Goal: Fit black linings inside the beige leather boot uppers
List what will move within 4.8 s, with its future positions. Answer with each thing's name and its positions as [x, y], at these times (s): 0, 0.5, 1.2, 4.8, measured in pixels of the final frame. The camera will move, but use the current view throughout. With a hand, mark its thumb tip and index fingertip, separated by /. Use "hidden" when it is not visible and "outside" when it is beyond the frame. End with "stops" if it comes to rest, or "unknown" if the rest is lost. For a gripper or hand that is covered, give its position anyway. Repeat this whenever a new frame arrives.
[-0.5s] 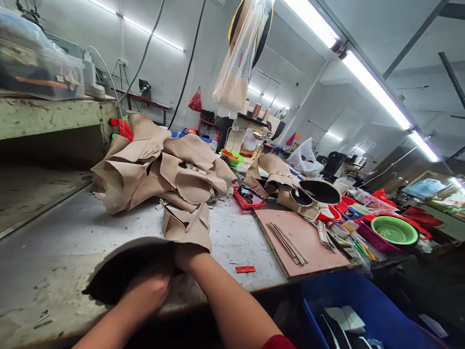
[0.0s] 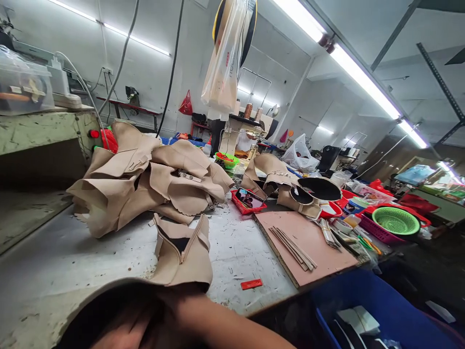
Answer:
beige boot upper with black lining: [167, 276] [169, 279] [172, 284] outside

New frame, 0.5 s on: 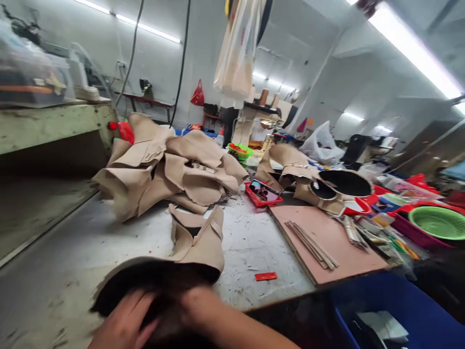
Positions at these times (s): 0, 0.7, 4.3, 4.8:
beige boot upper with black lining: [185, 263] [188, 268] [231, 340] outside

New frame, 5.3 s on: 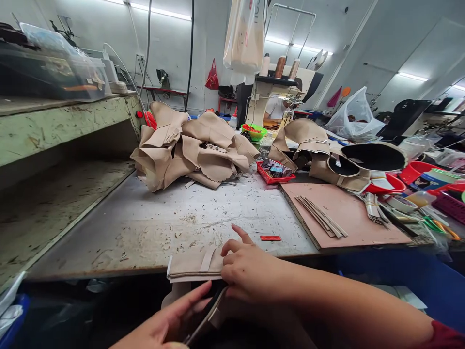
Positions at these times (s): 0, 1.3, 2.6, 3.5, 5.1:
beige boot upper with black lining: [207, 281] [202, 209] [202, 212] [204, 211] [198, 216]
left hand: [186, 332]/[216, 279] [178, 221]/[183, 207] [200, 244]/[208, 226] [196, 229]/[201, 232] unknown

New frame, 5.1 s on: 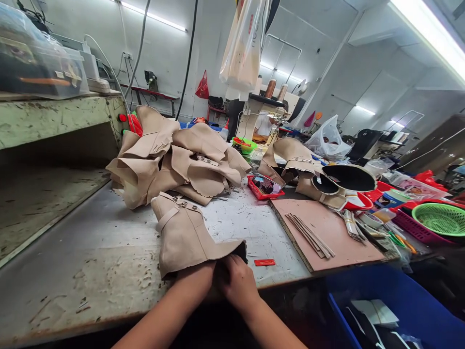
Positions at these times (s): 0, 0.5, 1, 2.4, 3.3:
beige boot upper with black lining: [187, 240] [186, 239] [184, 240] [185, 250] [189, 243]
right hand: [224, 273]/[216, 262] [228, 270]/[213, 261] [224, 287]/[209, 284] [228, 287]/[213, 279] [212, 281]/[207, 280]

